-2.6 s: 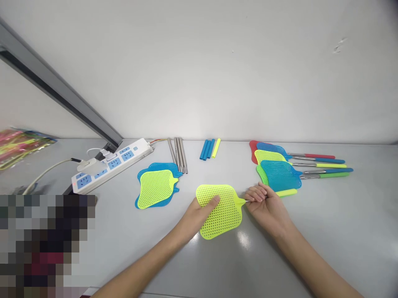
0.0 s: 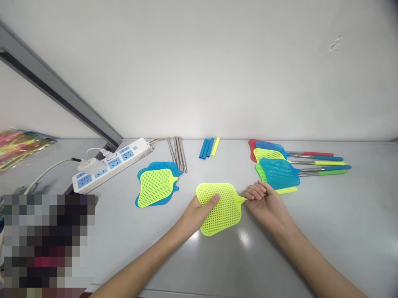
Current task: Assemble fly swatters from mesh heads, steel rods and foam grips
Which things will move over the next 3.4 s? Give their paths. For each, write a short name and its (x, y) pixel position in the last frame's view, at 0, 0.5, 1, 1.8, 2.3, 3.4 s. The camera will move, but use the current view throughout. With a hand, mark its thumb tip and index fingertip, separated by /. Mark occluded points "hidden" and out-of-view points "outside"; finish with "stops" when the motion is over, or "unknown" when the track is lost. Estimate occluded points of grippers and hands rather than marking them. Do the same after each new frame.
yellow-green mesh swatter head: (220, 209) (219, 209) (218, 208) (213, 203) stops
steel rod with yellow foam grip: (272, 194) (271, 194) (271, 193) (269, 190) (265, 187) (261, 187)
left hand: (220, 193)/(226, 191) (220, 194)/(226, 190) (218, 193)/(224, 190) (211, 189)/(218, 185) stops
right hand: (258, 181)/(266, 193) (258, 182)/(266, 193) (258, 181)/(265, 193) (257, 177)/(262, 185) (249, 181)/(246, 185) (245, 183)/(243, 186)

